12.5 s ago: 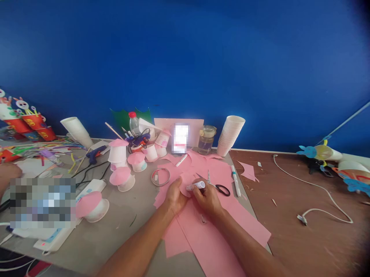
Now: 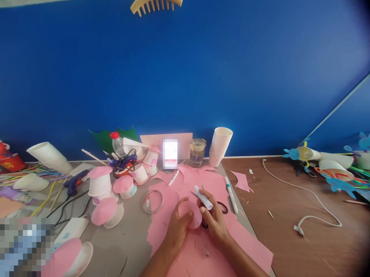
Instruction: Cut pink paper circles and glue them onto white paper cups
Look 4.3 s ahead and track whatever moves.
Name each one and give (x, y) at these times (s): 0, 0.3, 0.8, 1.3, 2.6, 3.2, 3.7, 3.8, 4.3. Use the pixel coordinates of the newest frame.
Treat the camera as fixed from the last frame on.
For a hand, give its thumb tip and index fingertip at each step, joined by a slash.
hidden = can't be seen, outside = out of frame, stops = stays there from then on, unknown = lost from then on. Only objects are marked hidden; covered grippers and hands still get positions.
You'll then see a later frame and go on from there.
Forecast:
pink paper circle: (190, 214) (190, 214) (194, 208) (196, 204) stops
left hand: (193, 211)/(189, 198) (193, 211)/(190, 199) (195, 209)/(198, 209) (196, 211)/(200, 216) (197, 212)/(197, 219) stops

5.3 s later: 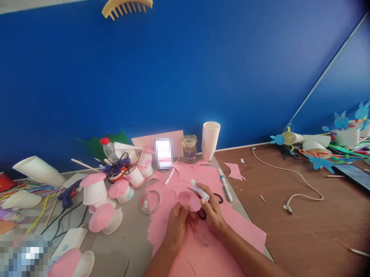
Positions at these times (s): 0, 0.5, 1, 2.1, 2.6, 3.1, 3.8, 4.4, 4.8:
pink paper circle: (189, 201) (189, 200) (189, 196) (193, 190) (191, 191) (183, 203) (179, 202) stops
white glue stick: hidden hidden hidden (206, 188) (203, 190) (191, 198) (196, 199) (200, 194) (198, 201)
left hand: (190, 203)/(193, 211) (190, 203)/(192, 212) (189, 203)/(189, 212) (187, 203)/(189, 211) (176, 201)/(176, 203) unknown

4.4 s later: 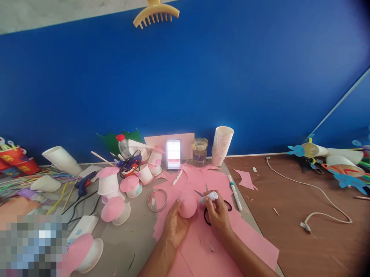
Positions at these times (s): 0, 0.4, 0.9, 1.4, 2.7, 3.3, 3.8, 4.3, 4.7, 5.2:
white glue stick: (209, 198) (205, 205) (205, 209) (204, 210) (209, 202) (217, 198) (208, 197) (204, 198) (197, 200) (197, 200)
clear glue stick cap: (212, 249) (212, 249) (212, 249) (212, 249) (212, 249) (196, 222) (185, 204) (183, 204) (184, 203) (186, 203)
left hand: (182, 198)/(183, 193) (181, 198)/(184, 194) (182, 199)/(184, 193) (182, 199)/(183, 192) (196, 218)/(200, 222) (215, 247)/(224, 244) (182, 198)/(186, 201) (177, 196)/(183, 206) (179, 195)/(184, 204) (181, 196)/(184, 204)
right hand: (207, 196)/(204, 197) (205, 195)/(205, 188) (205, 195)/(201, 193) (204, 195)/(200, 195) (216, 188)/(212, 187) (220, 187)/(216, 185) (215, 188)/(213, 189) (214, 188)/(210, 194) (206, 192)/(206, 197) (205, 193)/(206, 197)

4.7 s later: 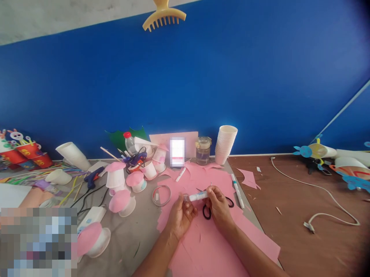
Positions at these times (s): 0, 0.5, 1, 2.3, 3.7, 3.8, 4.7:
white glue stick: (199, 196) (199, 196) (200, 197) (204, 214) (193, 208) (194, 205) (206, 192)
clear glue stick cap: (187, 199) (189, 198) (192, 198) (204, 226) (187, 211) (188, 208) (200, 185)
left hand: (182, 190)/(186, 199) (184, 191)/(187, 200) (187, 193)/(189, 202) (213, 241)/(215, 199) unknown
right hand: (208, 188)/(208, 193) (207, 189)/(208, 193) (207, 193)/(208, 194) (205, 204)/(203, 185) (196, 210)/(191, 201) (198, 207)/(193, 200) (208, 194)/(207, 186)

